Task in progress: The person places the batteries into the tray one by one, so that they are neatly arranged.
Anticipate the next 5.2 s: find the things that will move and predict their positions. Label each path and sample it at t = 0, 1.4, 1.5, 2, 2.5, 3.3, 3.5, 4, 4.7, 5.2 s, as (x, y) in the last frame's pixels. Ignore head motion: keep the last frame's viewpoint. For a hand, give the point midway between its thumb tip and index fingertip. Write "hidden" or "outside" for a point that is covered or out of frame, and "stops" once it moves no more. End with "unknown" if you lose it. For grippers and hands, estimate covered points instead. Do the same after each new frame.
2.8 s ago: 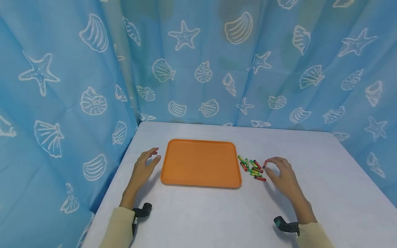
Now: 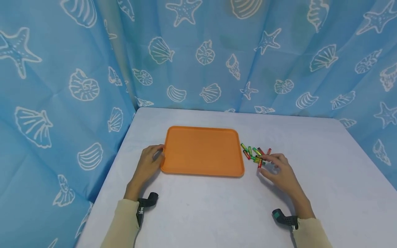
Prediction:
red and black battery: (260, 163) (233, 147) (232, 146) (221, 143) (210, 144) (188, 142) (183, 142) (174, 143) (165, 145) (160, 146)
right hand: (260, 163) (235, 148) (234, 146) (223, 145) (214, 146) (195, 145) (191, 144) (182, 145) (174, 148) (171, 148)

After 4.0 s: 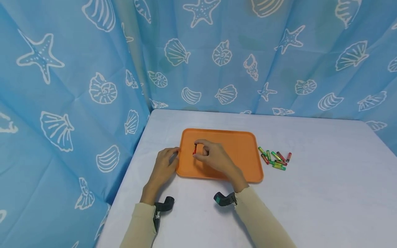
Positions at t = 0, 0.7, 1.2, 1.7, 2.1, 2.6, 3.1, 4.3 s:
red and black battery: (195, 149) (185, 150) (180, 151) (189, 151) stops
right hand: (198, 148) (189, 150) (186, 151) (190, 148) (206, 144) (244, 137) (264, 145) (266, 158)

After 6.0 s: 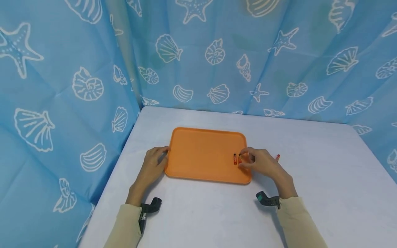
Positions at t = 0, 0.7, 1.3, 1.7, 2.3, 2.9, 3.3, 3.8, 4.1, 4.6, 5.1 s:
red and black battery: (235, 159) (229, 157) (212, 155) (201, 153) (190, 152) (183, 151) (180, 151) (180, 150) (177, 150) (175, 150) (173, 153)
red and black battery: (240, 159) (232, 158) (219, 156) (207, 154) (196, 152) (186, 151) (186, 151) (183, 150) (181, 150) (178, 150) (175, 151)
right hand: (241, 159) (234, 159) (221, 157) (210, 155) (199, 153) (189, 151) (189, 151) (186, 151) (184, 150) (181, 151) (178, 151)

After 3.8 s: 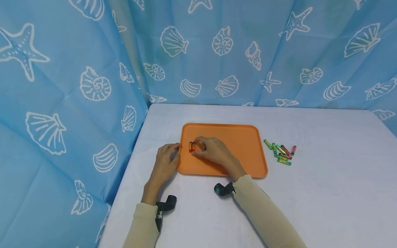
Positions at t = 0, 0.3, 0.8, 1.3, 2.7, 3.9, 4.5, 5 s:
red and black battery: (194, 147) (192, 147) (188, 147) (185, 148) (187, 151) stops
right hand: (197, 147) (194, 147) (191, 147) (189, 148) (221, 141) (284, 142) (293, 152) (293, 154)

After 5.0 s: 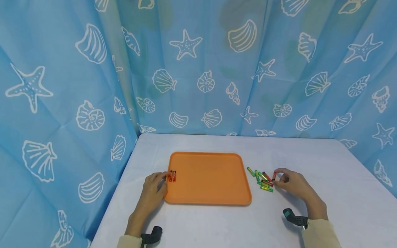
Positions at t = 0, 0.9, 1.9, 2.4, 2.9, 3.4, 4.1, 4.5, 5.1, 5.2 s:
red and black battery: (274, 176) (250, 170) (217, 177) (204, 179) (196, 178) (187, 178) (181, 176) stops
right hand: (274, 177) (251, 171) (220, 177) (206, 179) (198, 178) (190, 177) (184, 175) (182, 174) (183, 170) (184, 170)

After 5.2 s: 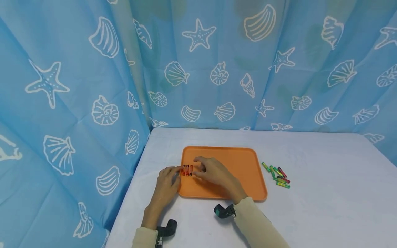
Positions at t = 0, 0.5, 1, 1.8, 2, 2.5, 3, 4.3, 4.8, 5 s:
red and black battery: (284, 180) (284, 180) (284, 180) (284, 179) (284, 179) (285, 180) (286, 181) (273, 176) (262, 174) (256, 173)
right hand: (197, 165) (216, 163) (240, 166) (287, 180) (287, 181) (287, 180) (283, 180) (271, 175) (260, 174) (255, 173)

